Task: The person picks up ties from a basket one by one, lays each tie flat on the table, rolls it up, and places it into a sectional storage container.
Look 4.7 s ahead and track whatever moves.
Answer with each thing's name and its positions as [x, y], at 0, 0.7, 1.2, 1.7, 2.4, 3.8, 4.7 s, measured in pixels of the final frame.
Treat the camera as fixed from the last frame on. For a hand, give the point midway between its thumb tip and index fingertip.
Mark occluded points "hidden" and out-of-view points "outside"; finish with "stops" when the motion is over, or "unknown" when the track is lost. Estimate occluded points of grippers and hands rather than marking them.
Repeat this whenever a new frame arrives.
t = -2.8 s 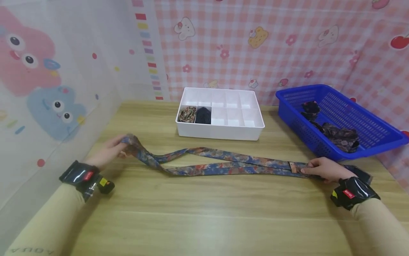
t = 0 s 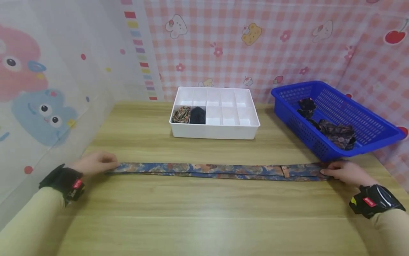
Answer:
blue and orange floral necktie: [227, 171] [227, 171] [225, 172] [236, 174] [237, 174] [237, 174] [242, 173]
left hand: [121, 166] [121, 164] [124, 157] [135, 153] [141, 161] [138, 168] [141, 165]

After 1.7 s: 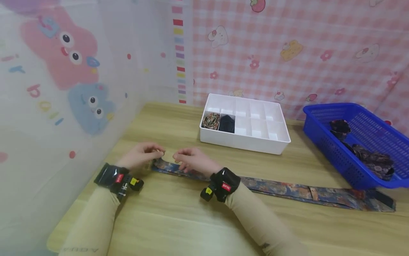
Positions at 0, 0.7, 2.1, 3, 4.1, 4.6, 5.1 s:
blue and orange floral necktie: [262, 186] [263, 186] [263, 186] [269, 186] [274, 187] stops
left hand: [165, 151] [170, 160] [166, 166] [170, 164] [181, 170] stops
right hand: [176, 156] [171, 159] [172, 161] [175, 165] [190, 167] stops

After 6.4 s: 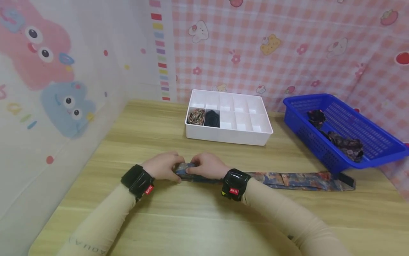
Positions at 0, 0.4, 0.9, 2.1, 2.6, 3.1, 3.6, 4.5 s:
blue and orange floral necktie: [265, 178] [263, 179] [263, 179] [276, 180] [269, 180] [272, 181] [278, 182] [268, 179]
left hand: [182, 173] [182, 174] [181, 172] [194, 176] [192, 174] [202, 166] [208, 171] [205, 162]
right hand: [188, 168] [188, 168] [192, 170] [210, 171] [205, 169] [205, 169] [217, 171] [212, 168]

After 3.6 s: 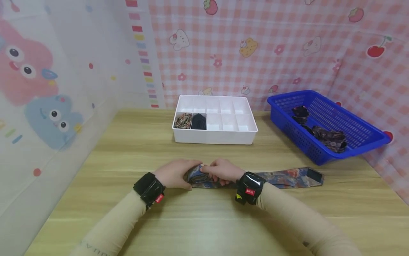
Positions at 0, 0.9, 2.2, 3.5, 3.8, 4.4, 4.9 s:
blue and orange floral necktie: [265, 178] [254, 176] [223, 182] [206, 179] [216, 180] [214, 170] [207, 166]
left hand: [196, 173] [193, 164] [202, 177] [201, 170] [211, 169] [208, 170] [204, 171]
right hand: [205, 172] [200, 170] [214, 175] [209, 180] [216, 175] [213, 166] [207, 158]

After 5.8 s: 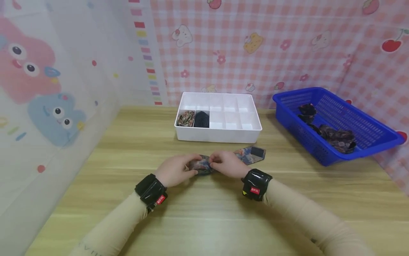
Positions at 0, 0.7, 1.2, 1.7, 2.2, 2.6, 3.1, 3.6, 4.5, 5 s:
blue and orange floral necktie: [204, 166] [222, 166] [223, 168] [218, 165] [214, 164] [209, 162] [214, 156] [230, 155] [231, 155] [225, 168]
left hand: [200, 163] [218, 166] [218, 170] [215, 167] [209, 162] [201, 160] [207, 156] [227, 157] [227, 157] [223, 153]
right hand: [209, 162] [225, 161] [223, 170] [224, 167] [221, 164] [218, 160] [221, 154] [231, 152] [235, 147] [226, 159]

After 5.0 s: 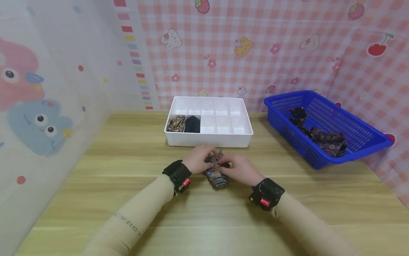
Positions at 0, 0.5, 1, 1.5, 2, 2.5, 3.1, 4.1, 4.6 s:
blue and orange floral necktie: [217, 173] [216, 171] [217, 169] [218, 171] [218, 164] [209, 159] [201, 154] [208, 155] [208, 156]
left hand: [214, 158] [213, 156] [213, 161] [214, 156] [215, 166] [213, 171] [206, 169] [203, 153] [204, 153]
right hand: [217, 164] [216, 172] [216, 173] [221, 178] [217, 173] [215, 162] [208, 155] [209, 152] [209, 151]

